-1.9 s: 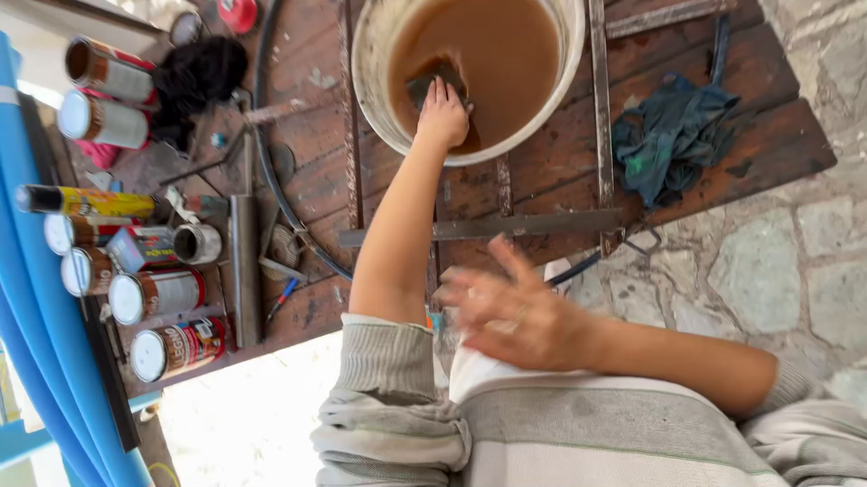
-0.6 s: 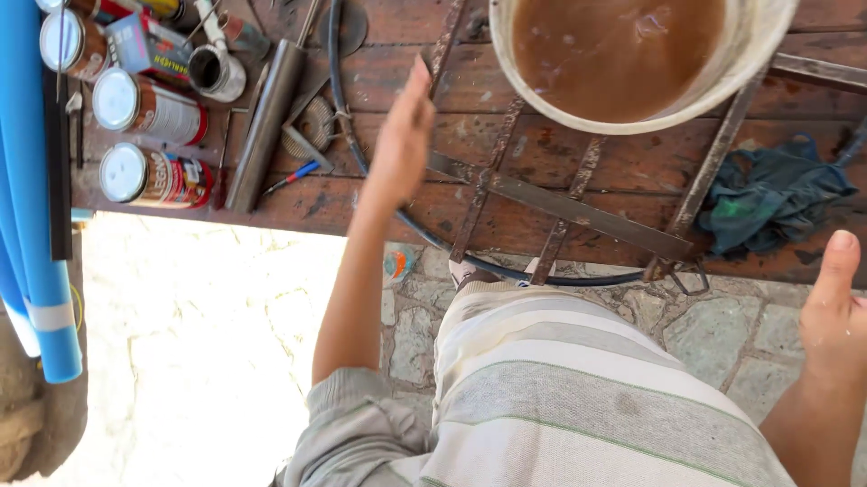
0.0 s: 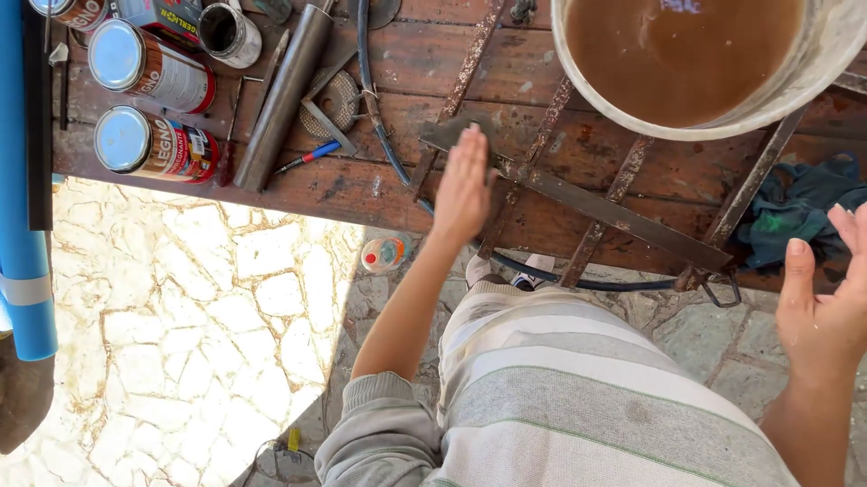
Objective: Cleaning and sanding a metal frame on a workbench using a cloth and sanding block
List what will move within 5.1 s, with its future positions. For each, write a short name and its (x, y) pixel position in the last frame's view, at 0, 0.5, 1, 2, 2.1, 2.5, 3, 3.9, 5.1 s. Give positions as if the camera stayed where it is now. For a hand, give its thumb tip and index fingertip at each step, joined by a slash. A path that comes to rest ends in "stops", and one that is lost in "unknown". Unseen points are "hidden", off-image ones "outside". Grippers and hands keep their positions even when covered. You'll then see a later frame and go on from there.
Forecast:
dark gray sanding pad: (467, 135) (456, 136) (438, 147) (431, 139) (509, 166) (569, 189) (539, 178) (703, 249) (716, 254)
left hand: (492, 168)/(484, 137) (486, 174)/(477, 137) (460, 177)/(452, 144) (462, 166)/(443, 135) (521, 202)/(524, 163) (583, 232)/(584, 194) (571, 211)/(550, 176) (698, 299)/(727, 259) (696, 298)/(735, 265)
right hand: (798, 244)/(863, 209) (756, 261)/(819, 232) (720, 297)/(783, 272) (691, 303)/(741, 273) (709, 300)/(758, 270) (774, 293)/(824, 261) (836, 292)/outside (835, 192)/outside (821, 179)/(865, 151)

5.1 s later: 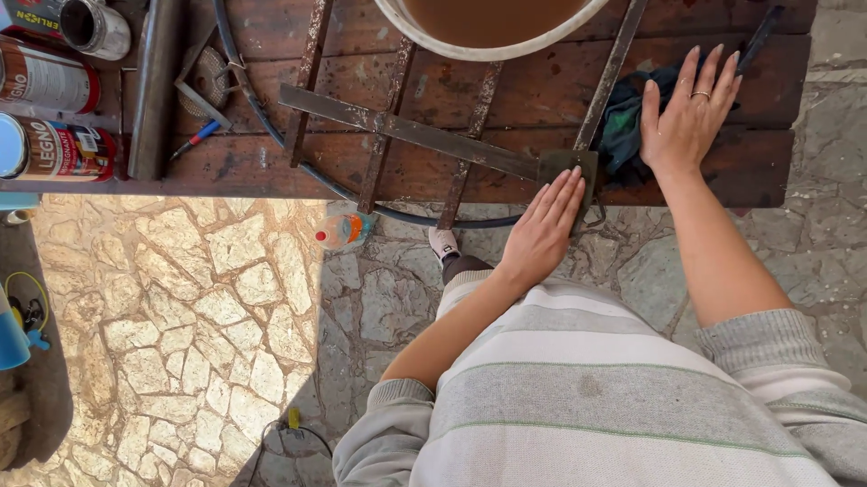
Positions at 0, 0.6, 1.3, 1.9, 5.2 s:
dark gray sanding pad: (568, 174) (553, 172) (486, 145) (543, 165) (308, 96)
left hand: (558, 222)/(583, 182) (551, 221)/(571, 179) (499, 191)/(499, 149) (540, 210)/(559, 170) (346, 136)/(326, 98)

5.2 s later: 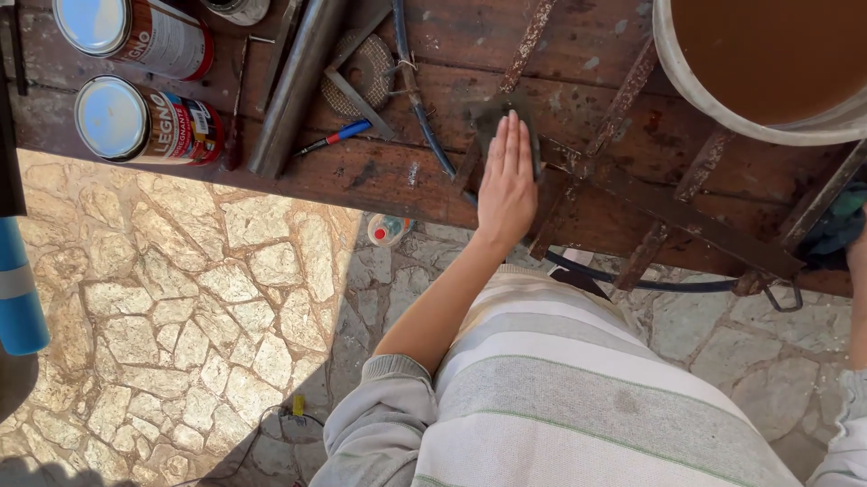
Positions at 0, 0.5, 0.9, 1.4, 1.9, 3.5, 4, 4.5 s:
dark gray sanding pad: (505, 124) (542, 156) (505, 133) (692, 209) (637, 204) (727, 226) (790, 264) (718, 226)
left hand: (538, 175)/(532, 132) (549, 194)/(554, 152) (557, 171)/(539, 136) (679, 253)/(700, 217) (675, 248)/(668, 211) (708, 274)/(743, 238) (761, 309)/(810, 280) (704, 274)/(737, 236)

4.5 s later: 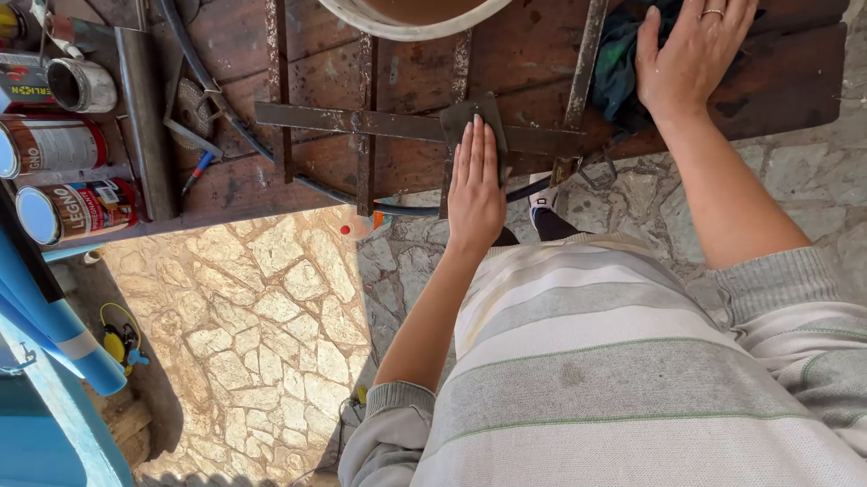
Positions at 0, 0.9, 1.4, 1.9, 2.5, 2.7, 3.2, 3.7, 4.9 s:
dark gray sanding pad: (473, 126) (495, 131) (517, 113) (435, 129) (455, 132) (450, 112) (410, 117) (354, 122) (309, 122)
left hand: (492, 176)/(488, 130) (498, 187)/(511, 137) (561, 160)/(535, 112) (480, 165)/(450, 129) (501, 172)/(470, 135) (500, 139)/(463, 105) (461, 140)/(420, 112) (406, 122)/(357, 110) (354, 145)/(312, 117)

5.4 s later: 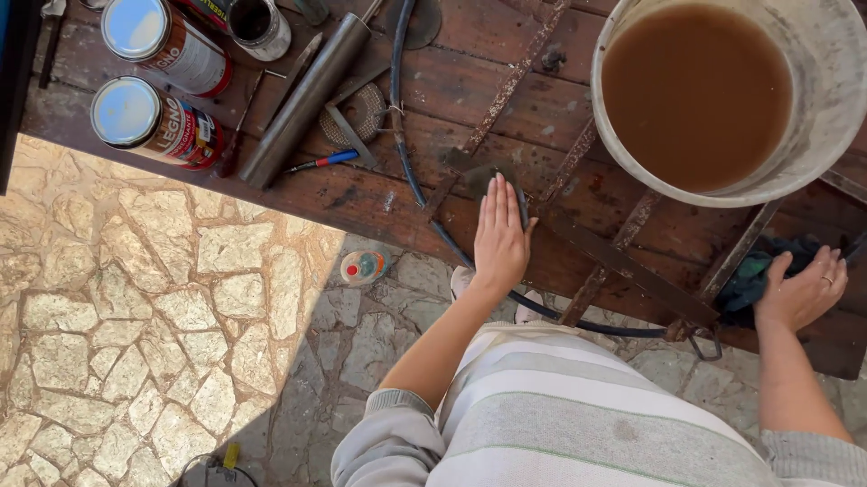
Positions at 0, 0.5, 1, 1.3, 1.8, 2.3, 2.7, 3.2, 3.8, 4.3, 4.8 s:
dark gray sanding pad: (493, 188) (472, 166) (500, 195) stops
stained teal cloth: (759, 275) (759, 275) (759, 275) (836, 305) (739, 349) (649, 373) (515, 406) (383, 434) (353, 399) (344, 365) (384, 337)
left hand: (537, 218)/(510, 184) (508, 195)/(483, 162) (482, 195)/(555, 167) (539, 250)/(612, 213) (661, 346)/(667, 287) (572, 346)/(603, 316) (460, 371)/(497, 353) (347, 409)/(379, 397) (330, 413)/(343, 374) (344, 370)/(353, 352) (377, 334)/(376, 341)
right hand: (791, 253)/(831, 242) (796, 253)/(831, 243) (766, 283)/(773, 272) outside (839, 366)/(831, 314) (769, 394)/(724, 342) (584, 437)/(568, 347) (427, 434)/(419, 390) (420, 355)/(413, 339) outside (491, 321)/(505, 278)

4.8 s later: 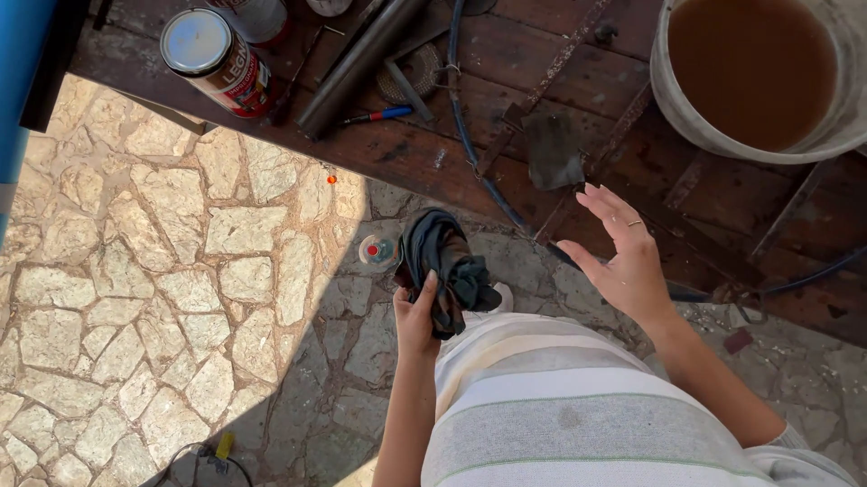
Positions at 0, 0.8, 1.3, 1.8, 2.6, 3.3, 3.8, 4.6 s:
dark gray sanding pad: (553, 150) (553, 150) (553, 150) (549, 137) (553, 135) (551, 143) (569, 134) (531, 107)
stained teal cloth: (442, 268) (429, 112) (383, 74) (394, 89) (383, 107) (417, 142) stops
left hand: (433, 266)/(430, 277) (419, 125)/(425, 126) (370, 60)/(368, 75) (382, 91)/(384, 99) (358, 96)/(359, 117) (412, 154)/(407, 147) (411, 152)/(406, 152) (410, 148)/(405, 155)
right hand: (561, 242)/(579, 195) (458, 158)/(466, 129) (493, 170)/(498, 161) (483, 148)/(542, 116) (479, 134)/(545, 108) (478, 152)/(544, 121) (494, 132)/(567, 112) (455, 114)/(526, 87)

